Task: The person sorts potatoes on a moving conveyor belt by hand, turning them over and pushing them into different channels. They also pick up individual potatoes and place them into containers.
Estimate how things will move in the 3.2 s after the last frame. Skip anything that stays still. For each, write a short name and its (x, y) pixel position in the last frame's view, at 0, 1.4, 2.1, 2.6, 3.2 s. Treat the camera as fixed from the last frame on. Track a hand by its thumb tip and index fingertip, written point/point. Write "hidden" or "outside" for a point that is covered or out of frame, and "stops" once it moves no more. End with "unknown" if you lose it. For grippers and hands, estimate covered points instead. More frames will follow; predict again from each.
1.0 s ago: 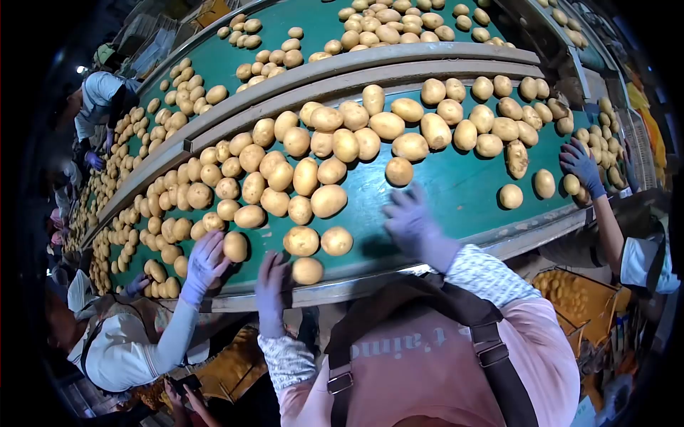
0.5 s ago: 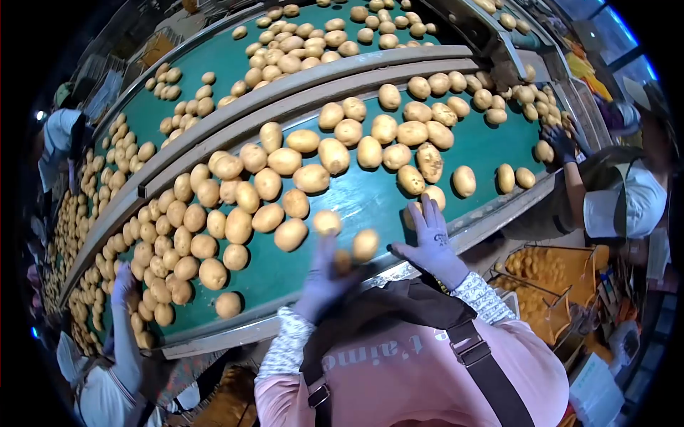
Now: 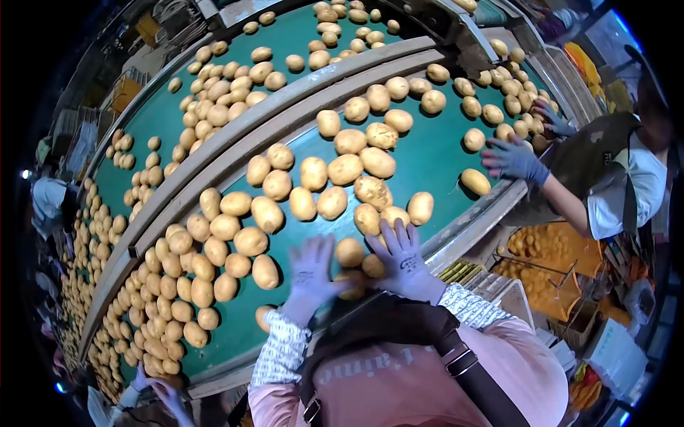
round yellow potato: (349, 253) (409, 203) hidden hidden hidden
round yellow potato: (375, 265) (441, 176) hidden hidden hidden
oval yellow potato: (349, 284) (441, 211) hidden hidden hidden
smooth yellow potato: hidden hidden (343, 211) (411, 174) (468, 178)
oval yellow potato: hidden (492, 177) (492, 177) (521, 149) (526, 141)
left hand: (352, 281)/(327, 238) (428, 212)/(393, 180) (353, 234)/(333, 228) (413, 171)/(377, 153) (529, 156)/(521, 135)
right hand: (371, 283)/(371, 234) (443, 220)/(434, 199) (434, 142)/(424, 120) (498, 162)/(492, 145) (525, 112)/(522, 106)

